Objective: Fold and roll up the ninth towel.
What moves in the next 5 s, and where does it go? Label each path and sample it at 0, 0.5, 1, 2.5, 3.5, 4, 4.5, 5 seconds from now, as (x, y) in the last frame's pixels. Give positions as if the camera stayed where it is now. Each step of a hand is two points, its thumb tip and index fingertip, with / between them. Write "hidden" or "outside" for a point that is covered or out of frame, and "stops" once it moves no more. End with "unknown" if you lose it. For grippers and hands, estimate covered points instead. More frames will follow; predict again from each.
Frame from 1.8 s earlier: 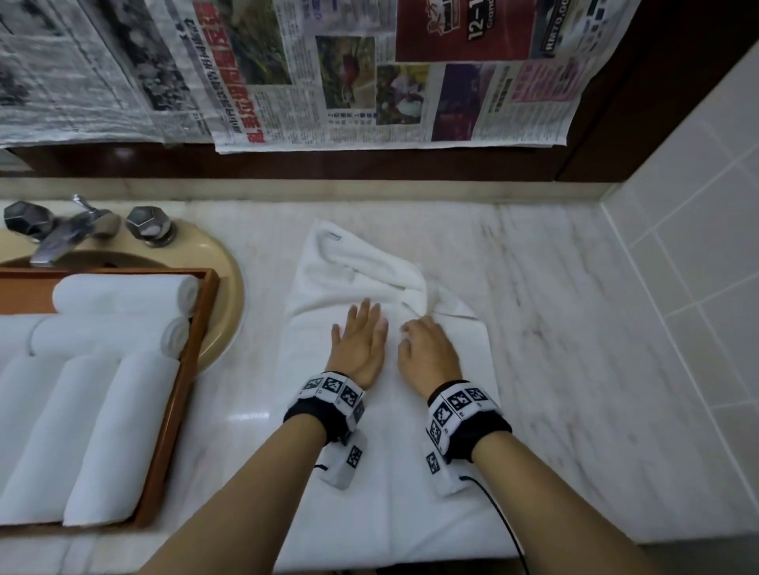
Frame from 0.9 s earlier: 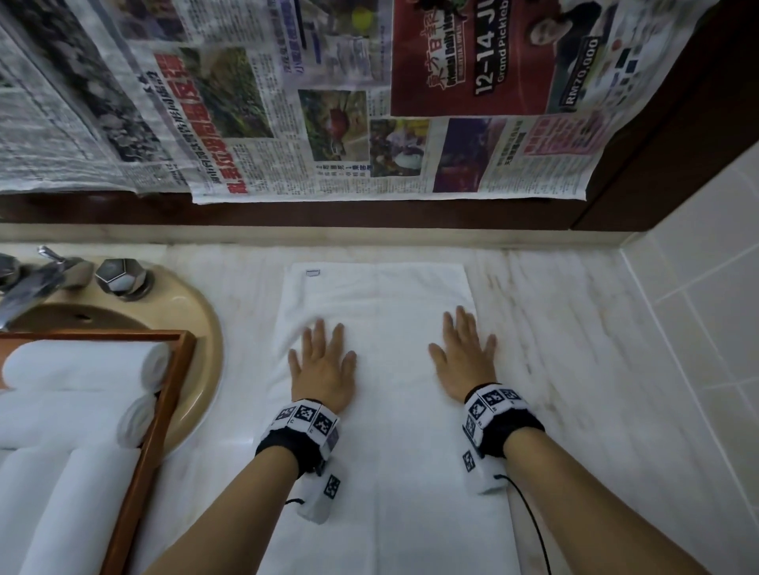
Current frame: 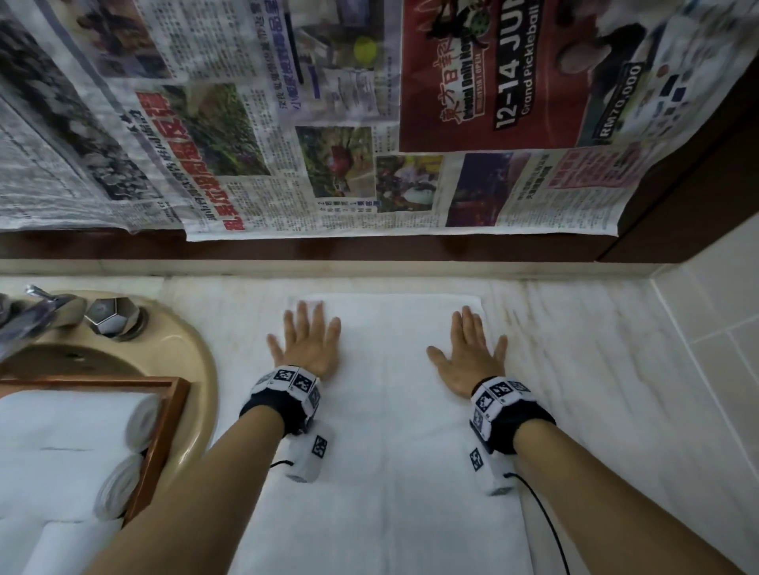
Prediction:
white hand towel: (387, 433) (388, 427) (388, 428) (389, 503) (384, 567) (384, 564) (387, 548) (390, 519)
left hand: (338, 322)/(318, 304) (365, 326)/(362, 303) (318, 325)/(303, 298) (296, 494)/(280, 449) outside outside outside/(350, 565) (314, 516)/(287, 474)
right hand: (429, 347)/(456, 314) (397, 346)/(396, 309) (441, 337)/(453, 303) (477, 503)/(497, 455) outside outside outside/(412, 558) (464, 519)/(485, 471)

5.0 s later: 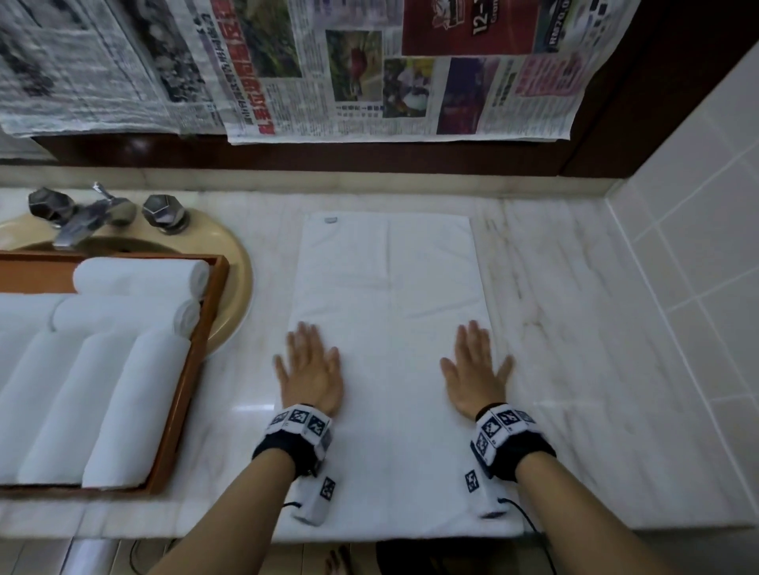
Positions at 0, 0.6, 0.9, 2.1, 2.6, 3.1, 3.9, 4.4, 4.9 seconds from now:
white hand towel: (391, 356) (392, 341) (393, 332) (390, 311) (390, 316) (390, 328) (393, 342) (379, 324) (377, 330)
left hand: (334, 348)/(311, 326) (387, 297)/(377, 276) (388, 270)/(382, 255) (349, 230)/(333, 214) (375, 267)/(370, 247) (360, 299)/(353, 272) (321, 269)/(312, 245) (380, 246)/(372, 258) (402, 271)/(394, 283)
right hand: (447, 356)/(465, 326) (405, 309)/(400, 282) (401, 282)/(394, 257) (415, 242)/(421, 219) (389, 294)/(394, 263) (406, 322)/(403, 294) (463, 221)/(461, 215) (387, 192)/(388, 191) (390, 183)/(386, 191)

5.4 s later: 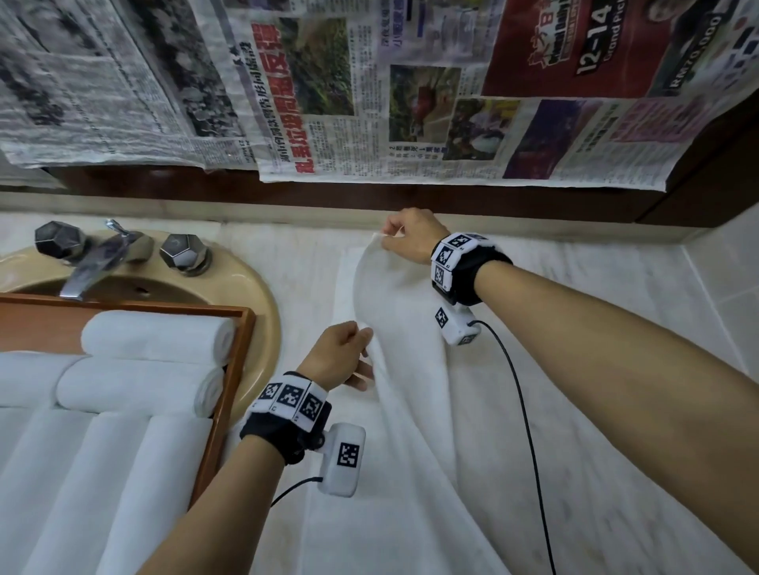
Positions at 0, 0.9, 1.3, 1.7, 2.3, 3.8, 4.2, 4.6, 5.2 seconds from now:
white hand towel: (397, 403) (386, 390) (387, 389) (384, 386) (383, 395) (388, 467) (384, 479) (385, 483) (380, 497)
left hand: (366, 329)/(362, 350) (335, 322)/(336, 331) (329, 326)/(329, 335) (335, 328)/(335, 343) (336, 330)/(333, 346) (417, 570)/(437, 559) outside outside outside
right hand: (379, 240)/(384, 241) (366, 247)/(365, 243) (360, 250)/(364, 244) (365, 311)/(347, 281) (389, 305)/(383, 272) (430, 501)/(427, 449) (436, 545)/(428, 466) (443, 540)/(427, 485) (446, 541)/(428, 485)

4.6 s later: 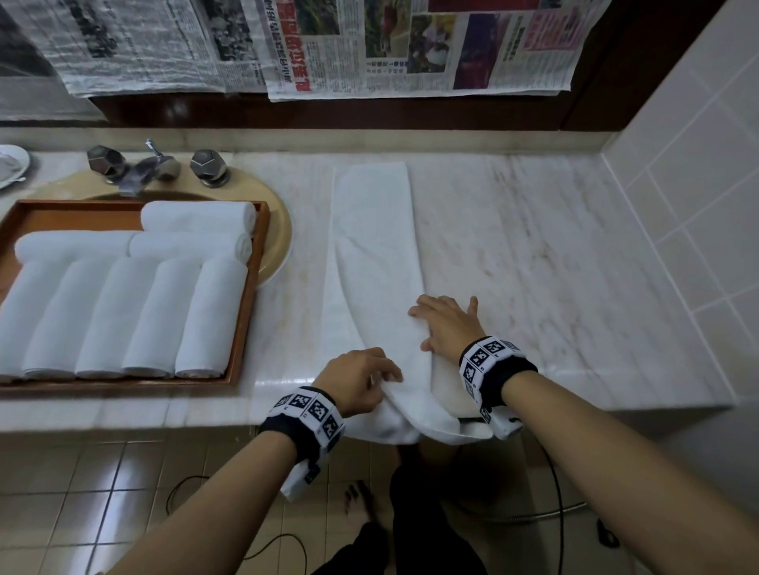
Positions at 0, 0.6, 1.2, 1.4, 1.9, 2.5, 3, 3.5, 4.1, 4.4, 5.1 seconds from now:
white hand towel: (379, 299) (376, 305) (375, 310) (374, 310) (372, 312) (372, 310) (367, 310) (368, 307) (365, 304) stops
left hand: (377, 388)/(394, 388) (364, 400)/(339, 396) (359, 428)/(347, 418) (365, 422)/(348, 419) (317, 412)/(323, 409) (337, 399)/(324, 408) (329, 400)/(326, 414) (316, 404)/(315, 416) (313, 383)/(318, 390) (320, 377)/(315, 384) (312, 352)/(311, 356)
right hand: (425, 342)/(411, 310) (427, 343)/(411, 311) (432, 344)/(412, 312) (430, 344)/(412, 311) (430, 350)/(411, 313) (348, 350)/(335, 356) (333, 333)/(327, 337) (329, 329)/(324, 335) (329, 320)/(324, 328) (329, 321)/(323, 322) (324, 304)/(312, 305)

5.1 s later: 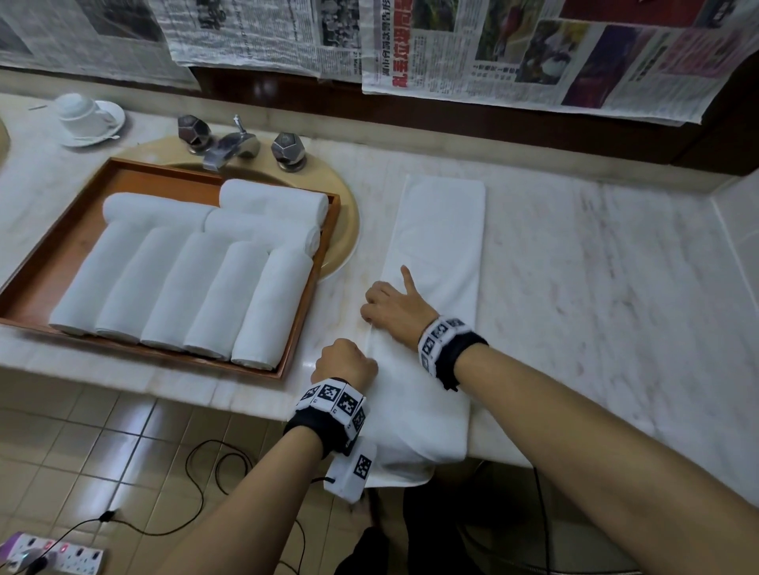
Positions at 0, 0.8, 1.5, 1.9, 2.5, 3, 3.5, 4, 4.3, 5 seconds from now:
white hand towel: (425, 318) (431, 317) (429, 299) (431, 289) (436, 277) (436, 302) (434, 314) (438, 303) (440, 293) (443, 301)
left hand: (364, 360)/(361, 363) (433, 273)/(406, 259) (416, 222)/(389, 213) (425, 257)/(421, 229) (438, 234)/(441, 209) (419, 326)/(424, 293) (368, 352)/(363, 318) (398, 339)/(407, 306) (409, 334)/(419, 301) (408, 364)/(425, 347)
right hand: (383, 312)/(369, 311) (469, 300)/(466, 279) (469, 276)/(471, 249) (459, 267)/(474, 245) (458, 255)/(466, 228) (451, 342)/(460, 306) (465, 383)/(488, 347) (463, 354)/(470, 320) (456, 352)/(461, 316) (465, 423)/(464, 405)

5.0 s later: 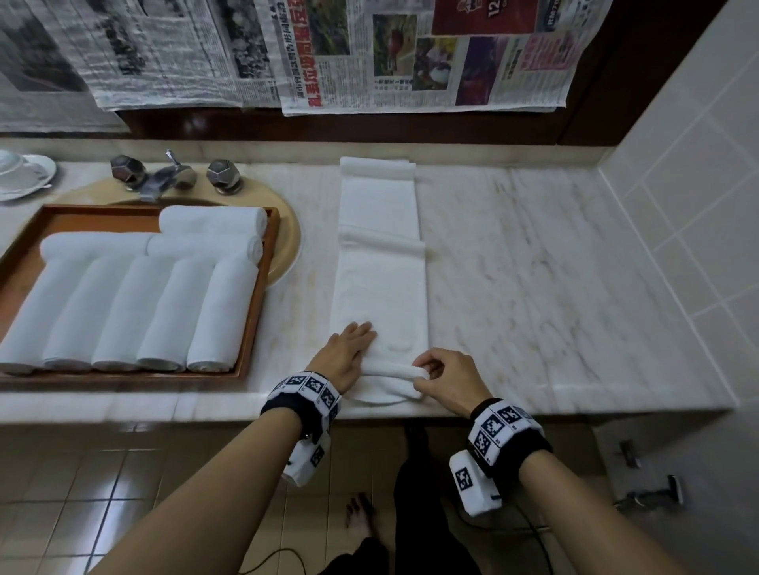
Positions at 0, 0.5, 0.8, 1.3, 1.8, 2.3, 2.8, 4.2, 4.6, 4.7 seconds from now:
left hand: (360, 346)/(375, 328) (317, 365)/(322, 355) (327, 387)/(324, 378) (317, 360)/(322, 350) (361, 319)/(343, 298) (383, 306)/(371, 288) (349, 280)/(323, 272) (339, 288)/(328, 266) (319, 338)/(310, 312) (359, 354)/(357, 324)
right hand: (416, 384)/(414, 370) (398, 394)/(399, 377) (378, 387)/(374, 383) (384, 389)/(369, 384) (408, 340)/(430, 310) (406, 320)/(405, 290) (411, 298)/(402, 286) (424, 291)/(435, 265) (437, 335)/(454, 309) (407, 357)/(417, 323)

